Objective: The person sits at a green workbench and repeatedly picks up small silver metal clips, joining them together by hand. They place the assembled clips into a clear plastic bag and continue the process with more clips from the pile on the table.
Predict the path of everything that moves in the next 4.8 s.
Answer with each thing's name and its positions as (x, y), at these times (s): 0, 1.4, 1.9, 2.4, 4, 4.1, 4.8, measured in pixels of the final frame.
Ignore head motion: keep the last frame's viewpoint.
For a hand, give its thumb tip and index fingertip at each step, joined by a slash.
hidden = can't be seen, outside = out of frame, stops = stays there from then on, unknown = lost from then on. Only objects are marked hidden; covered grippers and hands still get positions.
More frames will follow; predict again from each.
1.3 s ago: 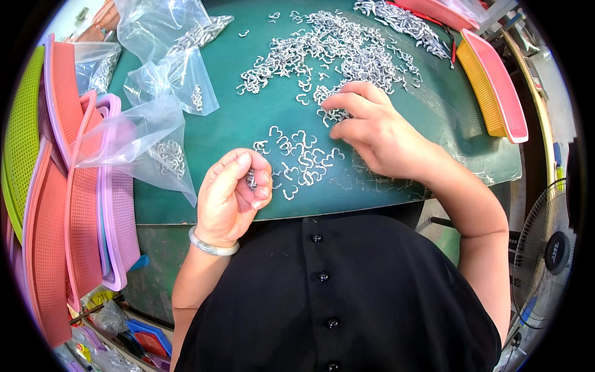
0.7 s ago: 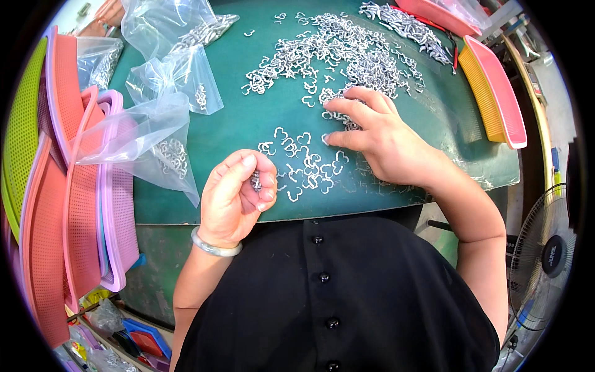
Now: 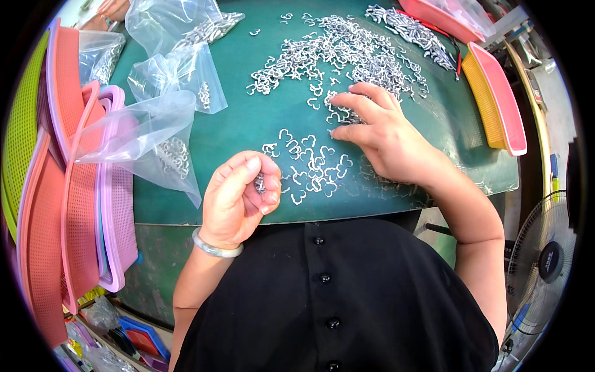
bunch of small silver metal clips: (259, 183) (280, 179) (288, 172) (285, 171) (270, 145) (276, 132) (285, 123)
small silver metal clip: hidden (312, 146) (306, 148) (295, 144) hidden hidden hidden
left hand: (250, 158)/(267, 169) (283, 152)/(297, 160) (294, 143)/(305, 154) (293, 141)/(300, 151) (268, 127)/(285, 117) (276, 109)/(293, 102) (293, 101)/(305, 97)
right hand: (360, 137)/(343, 129) (322, 146)/(323, 140) (317, 152)/(315, 141) (346, 129)/(329, 123) (330, 127)/(330, 123) (328, 127)/(330, 123) (332, 121)/(334, 117)

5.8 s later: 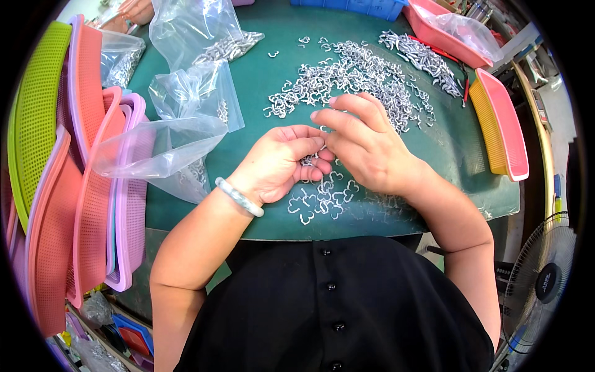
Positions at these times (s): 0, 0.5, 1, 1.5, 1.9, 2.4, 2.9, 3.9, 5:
bunch of small silver metal clips: (310, 160) (305, 156) (300, 150) (296, 148) (295, 148) (296, 149) (303, 161) (294, 151) (292, 152)
left hand: (319, 138)/(327, 140) (315, 135)/(325, 137) (308, 127)/(315, 132) (303, 128)/(313, 128) (303, 128)/(312, 127) (305, 128)/(314, 129) (323, 137)/(327, 142) (307, 127)/(316, 131) (308, 129)/(317, 134)
right hand: (337, 153)/(331, 138) (353, 137)/(343, 131) (345, 141)/(338, 134) (341, 144)/(333, 138) (344, 146)/(340, 139) (338, 132)/(338, 131) (334, 131)/(333, 133) (356, 145)/(348, 141) (346, 145)/(347, 142)

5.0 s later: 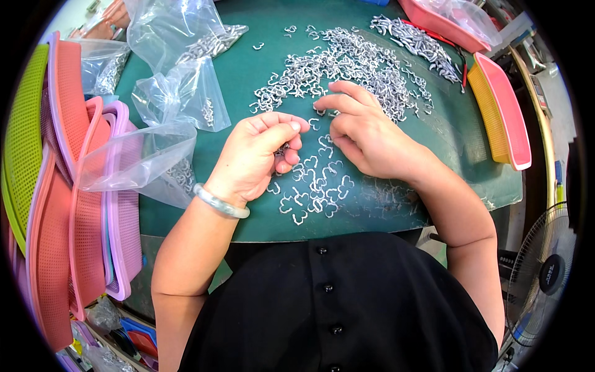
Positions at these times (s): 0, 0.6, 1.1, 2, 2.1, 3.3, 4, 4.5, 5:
bunch of small silver metal clips: (281, 149) (294, 160) (293, 159) (289, 148) (287, 143) (274, 142) (273, 145) (276, 146) hidden
small silver metal clip: (329, 139) (318, 137) (317, 136) (300, 130) (296, 126) hidden hidden hidden hidden
left hand: (296, 123)/(307, 127) (311, 133)/(319, 147) (309, 131)/(318, 144) (297, 126)/(301, 127) (291, 122)/(294, 123) (281, 115)/(292, 114) (285, 118)/(296, 118) (291, 119)/(301, 122) (292, 118)/(301, 121)
right hand: (338, 138)/(340, 134) (332, 147)/(332, 138) (346, 125)/(342, 121) (356, 133)/(347, 132) (354, 128)/(344, 126) (327, 124)/(317, 115) (345, 136)/(320, 135) (340, 124)/(333, 117) (330, 124)/(333, 123)

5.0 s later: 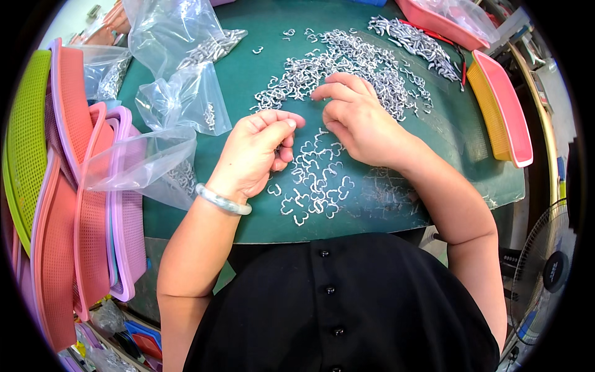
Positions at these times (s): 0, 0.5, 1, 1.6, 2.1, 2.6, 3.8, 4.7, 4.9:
bunch of small silver metal clips: hidden hidden hidden hidden (284, 144) (294, 154) (86, 79) (209, 113) (209, 113)
small clear plastic bag: (183, 100) (183, 100) (183, 100) (183, 100) (183, 100) (183, 100) (170, 94) (185, 99) (185, 99)
small silver metal clip: hidden (322, 126) (314, 128) (305, 123) hidden hidden hidden hidden hidden
left hand: (292, 121)/(301, 123) (294, 121)/(303, 125) (306, 123)/(314, 133) (300, 120)/(308, 129) (292, 121)/(299, 121) (307, 127)/(314, 136) (115, 44)/(130, 41) (175, 73)/(178, 74) (176, 37)/(178, 29)
right hand: (330, 126)/(333, 125) (330, 125)/(332, 122) (324, 127)/(323, 119) (323, 131)/(323, 128) (325, 131)/(324, 127) (323, 125)/(322, 122) (198, 93)/(183, 97) (259, 85)/(235, 64) (363, 137)/(350, 120)

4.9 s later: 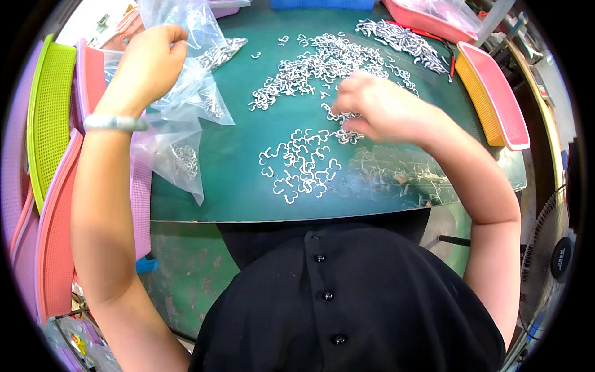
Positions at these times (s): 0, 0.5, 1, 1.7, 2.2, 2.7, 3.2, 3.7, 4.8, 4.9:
left hand: (184, 45)/(185, 39) (305, 153)/(317, 134) (328, 135)/(335, 126) (331, 148)/(333, 136) (330, 151)/(332, 144) (330, 146)/(335, 139) (340, 135)/(341, 139) (334, 136)/(333, 136) (321, 161)/(337, 159) (321, 160)/(338, 158)
right hand: (347, 125)/(334, 110) (357, 145)/(351, 132) (363, 145)/(362, 139) (359, 140)/(358, 135) (359, 156)/(355, 150) (357, 149)/(356, 144) (356, 135)/(358, 125) (360, 134)/(359, 128) (365, 146)/(361, 138) (365, 147)/(360, 141)

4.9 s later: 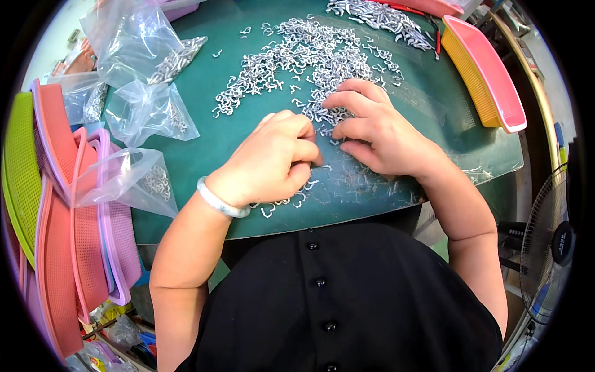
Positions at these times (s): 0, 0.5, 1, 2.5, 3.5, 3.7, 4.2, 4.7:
left hand: (299, 163)/(317, 160) (315, 154)/(316, 141) (315, 150)/(317, 139) (306, 138)/(309, 135) (318, 139)/(320, 144) (307, 135)/(315, 135) (303, 131)/(310, 127) (320, 142)/(323, 143)
right hand: (348, 144)/(341, 137) (339, 144)/(339, 140) (337, 144)/(335, 137) (338, 174)/(336, 166) (342, 136)/(335, 130) (346, 141)/(336, 135) (336, 141)/(339, 137) (333, 137)/(333, 131)

